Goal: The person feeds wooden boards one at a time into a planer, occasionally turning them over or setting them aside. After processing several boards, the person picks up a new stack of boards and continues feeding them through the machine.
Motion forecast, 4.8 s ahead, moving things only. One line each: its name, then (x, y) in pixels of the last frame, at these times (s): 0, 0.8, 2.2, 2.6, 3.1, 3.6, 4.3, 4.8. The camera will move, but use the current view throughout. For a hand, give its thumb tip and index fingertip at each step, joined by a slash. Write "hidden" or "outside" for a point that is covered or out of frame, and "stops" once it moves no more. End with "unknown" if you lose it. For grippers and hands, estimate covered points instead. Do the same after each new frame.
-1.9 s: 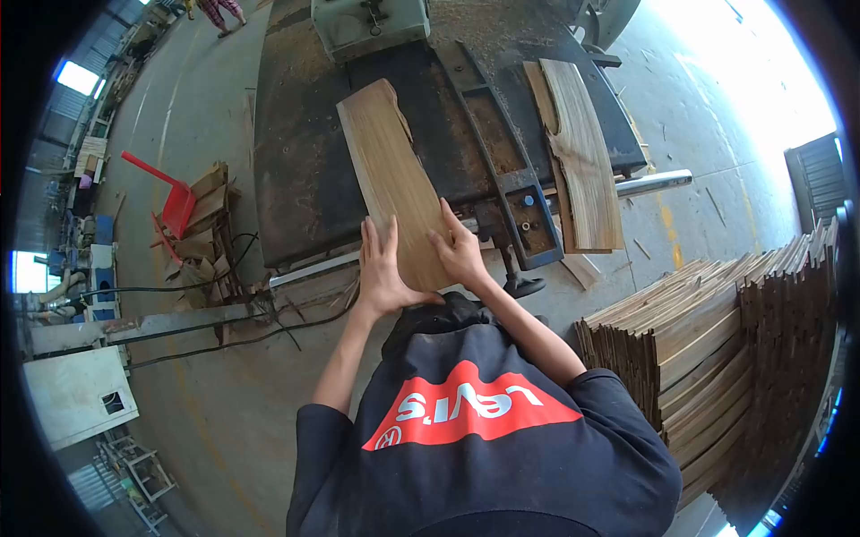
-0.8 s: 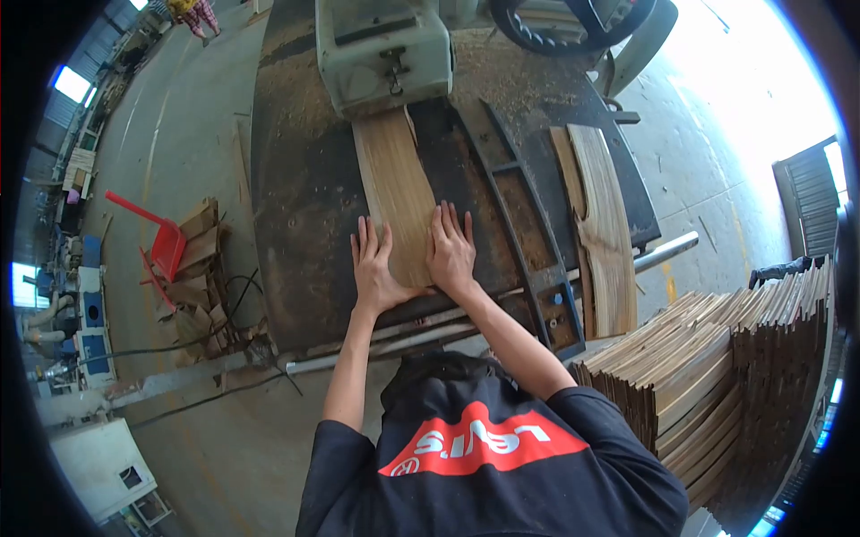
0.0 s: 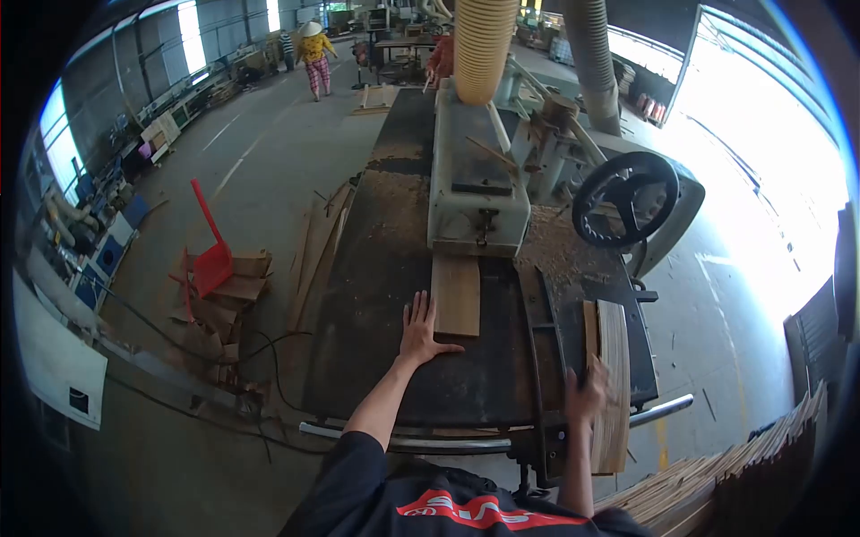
pale streaked board with wavy edge: (613, 383) (606, 386) (457, 372) (462, 350) (466, 321) (464, 299) (467, 279) (467, 279)
wide board with arched grain: hidden hidden hidden hidden (403, 247) (403, 247) (365, 245) (402, 355)
left hand: (463, 350)/(432, 294) (465, 400)/(442, 363) (462, 455)/(435, 397) (463, 435)/(439, 379) (470, 397)/(447, 342) (454, 325)/(430, 286) (355, 287)/(353, 285) (425, 419)/(379, 387)
right hand: (570, 375)/(596, 357) (590, 434)/(621, 414) (460, 423)/(482, 395) (464, 402)/(485, 376) (477, 358)/(488, 337) (477, 316)/(489, 296) (515, 419)/(520, 398) (447, 408)/(435, 399)

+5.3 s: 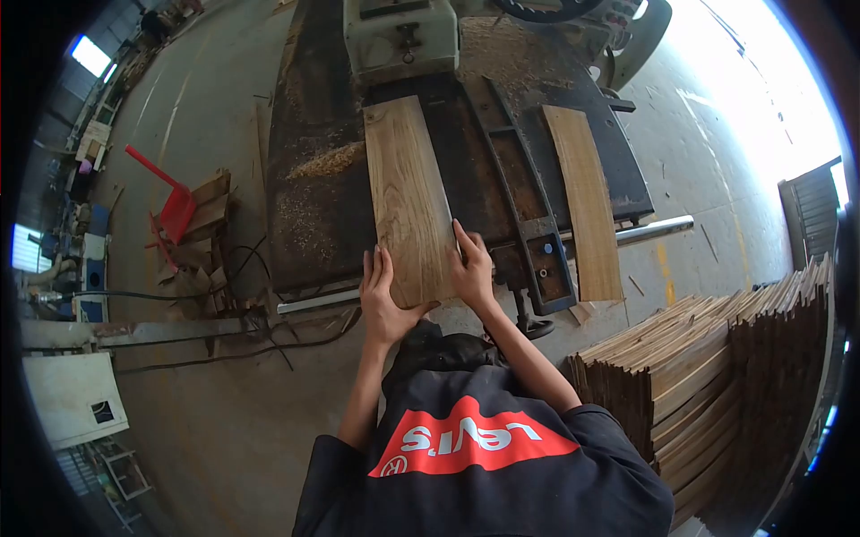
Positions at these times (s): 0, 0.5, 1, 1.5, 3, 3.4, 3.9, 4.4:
plain tan board: (587, 199) (587, 199) (587, 199) (587, 199) (415, 198) (404, 172) (401, 151) (399, 128)
wide board with arched grain: (408, 199) (401, 168) (394, 136) (396, 122) hidden hidden hidden hidden
left hand: (436, 303)/(384, 246) (423, 254)/(379, 206) (414, 206)/(373, 161) (401, 167)/(362, 138) (443, 296)/(393, 233) (431, 267)/(386, 206) (427, 224)/(382, 165) (416, 181)/(378, 132)
right hand: (450, 251)/(459, 218) (431, 212)/(444, 186) (422, 162)/(433, 139) (448, 145)/(465, 114) (451, 234)/(453, 217) (427, 214)/(441, 184) (423, 168)/(428, 149) (415, 134)/(419, 116)

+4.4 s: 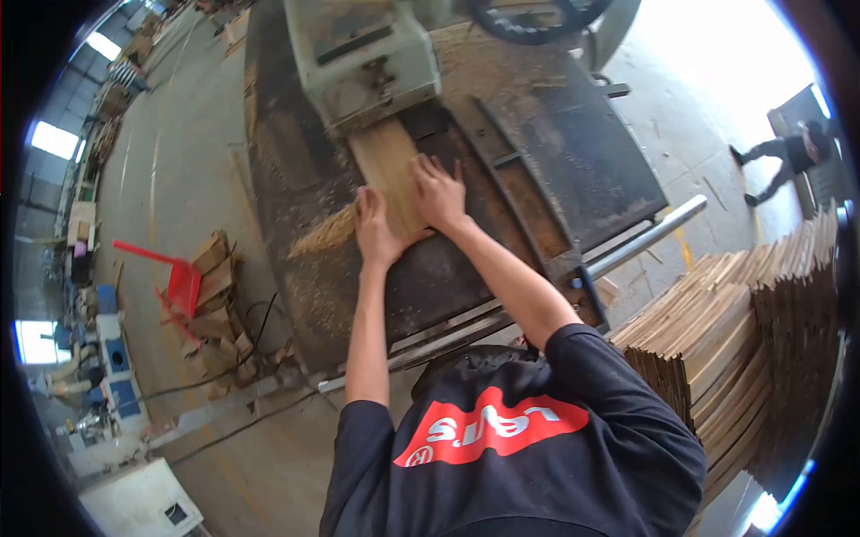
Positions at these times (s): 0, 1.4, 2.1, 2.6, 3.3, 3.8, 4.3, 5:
bundle of wooden boards: hidden (725, 387) (725, 387) (727, 391) (722, 396) (718, 394) (721, 394) (690, 410)
narrow knotted board: hidden hidden (729, 418) (729, 418) (728, 420) (726, 419) (725, 423) (697, 436)
wide straight-grained board: hidden hidden (736, 406) (737, 407) (733, 409) (730, 408) (729, 414) (703, 423)
left hand: (427, 233)/(372, 189) (496, 411)/(480, 403) (707, 425)/(690, 419) (709, 423)/(697, 414) (700, 429)/(689, 424) (698, 419)/(689, 412) (702, 428)/(695, 421) (678, 402)/(661, 397)
right hand: (413, 183)/(412, 161) (494, 483)/(489, 483) (692, 457)/(686, 441) (708, 444)/(697, 436) (698, 450)/(693, 442) (705, 444)/(701, 436) (704, 445)/(702, 435) (678, 485)/(672, 462)

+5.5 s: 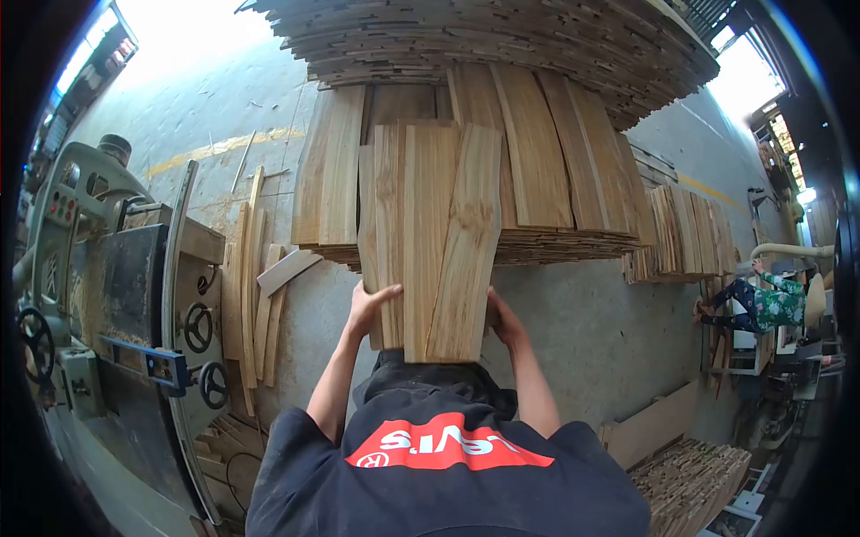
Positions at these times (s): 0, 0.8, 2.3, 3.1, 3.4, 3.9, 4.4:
bundle of wooden boards: (425, 242) (428, 286) (177, 281) (149, 289) (154, 291) (131, 285) (127, 279)
narrow knotted board: (468, 242) (476, 280) (237, 221) (175, 201) (178, 201) (157, 212) (131, 224)
wide straight-grained board: (425, 235) (427, 272) (167, 274) (135, 281) (140, 282) (115, 280) (113, 276)
left hand: (398, 286)/(387, 274) (392, 313)/(383, 304) (164, 315)/(167, 328) (140, 313)/(151, 329) (143, 317)/(153, 342) (136, 304)/(132, 330) (129, 288)/(129, 309)
right hand: (488, 287)/(473, 286) (485, 294)/(472, 292) (196, 229)/(198, 237) (160, 213)/(159, 223) (164, 215)/(168, 225) (147, 222)/(158, 224) (123, 231)/(138, 233)

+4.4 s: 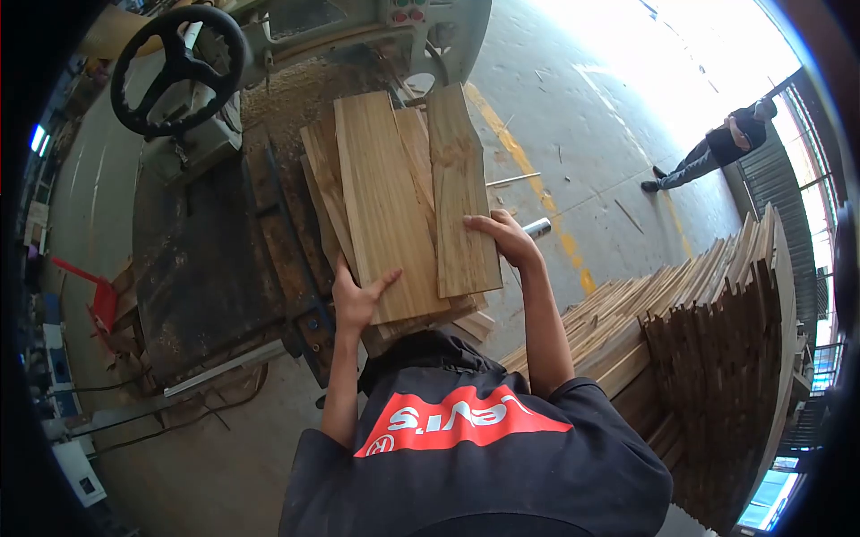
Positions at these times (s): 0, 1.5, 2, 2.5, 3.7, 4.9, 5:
bundle of wooden boards: (387, 215) (366, 222) stops
narrow knotted board: (461, 191) (187, 327) (207, 305) (205, 280) (199, 220) hidden hidden
wide straight-grained board: (390, 208) (375, 198) (375, 198) (375, 198) (375, 198) (184, 309) (181, 304)
left hand: (399, 270)/(355, 248) (213, 388)/(172, 343) (245, 401)/(205, 335) (247, 365)/(208, 307) (222, 267)/(192, 229) (239, 383)/(195, 337) (239, 375)/(198, 331)
right hand: (468, 218)/(464, 228) (231, 292)/(219, 269) (242, 352)/(237, 323) (231, 327)/(223, 304) (214, 230)/(215, 197) (238, 329)/(238, 308) (234, 337)/(233, 307)

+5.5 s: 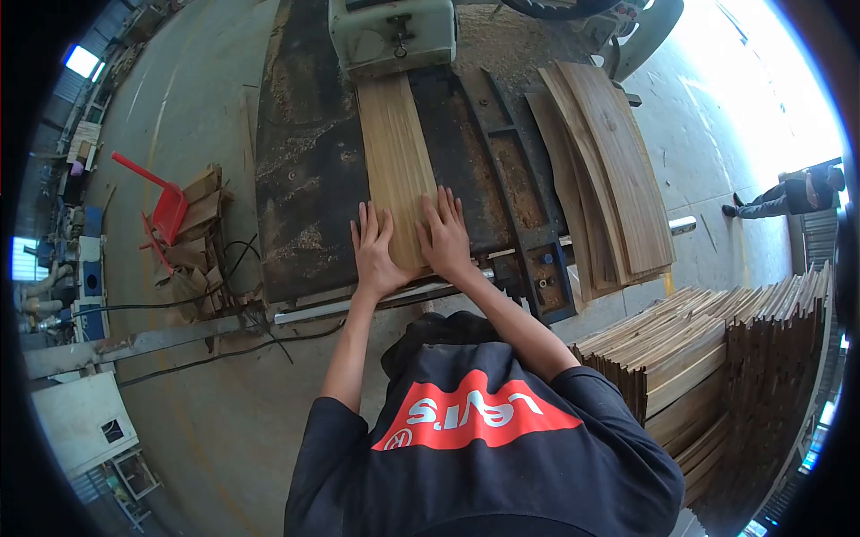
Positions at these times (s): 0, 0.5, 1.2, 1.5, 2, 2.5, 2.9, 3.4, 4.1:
wide straight-grained board: (399, 175) (390, 127) (404, 100) (404, 100) (404, 100) hidden hidden hidden hidden
wide board with round knot: (621, 164) (621, 164) (615, 162) (618, 171) (478, 234) (391, 208) (405, 211) (393, 178) (387, 127)
left hand: (425, 266)/(387, 209) (411, 201)/(376, 150) (403, 160)/(369, 128) (415, 179)/(389, 147) (473, 250)/(473, 195) (363, 158)/(354, 160) (442, 331)/(387, 258) (422, 282)/(377, 218) unknown
right hand: (421, 224)/(426, 194) (408, 155)/(413, 132) (612, 206)/(654, 181) (598, 217)/(641, 177) (505, 284)/(513, 231) (433, 277)/(435, 249) (446, 259)/(458, 235) (419, 233)/(422, 203) (403, 167)/(412, 141)

